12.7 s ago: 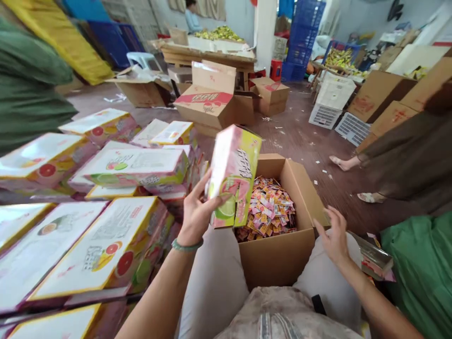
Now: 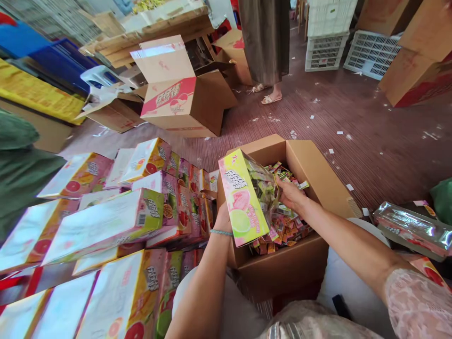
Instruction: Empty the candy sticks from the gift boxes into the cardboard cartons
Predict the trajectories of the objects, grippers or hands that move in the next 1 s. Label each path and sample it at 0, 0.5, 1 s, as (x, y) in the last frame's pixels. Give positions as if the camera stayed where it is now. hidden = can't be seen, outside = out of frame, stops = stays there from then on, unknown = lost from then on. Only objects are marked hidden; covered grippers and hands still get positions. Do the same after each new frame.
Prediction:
green and pink candy gift box with clear plastic tray: (246, 196) (247, 193) (254, 190)

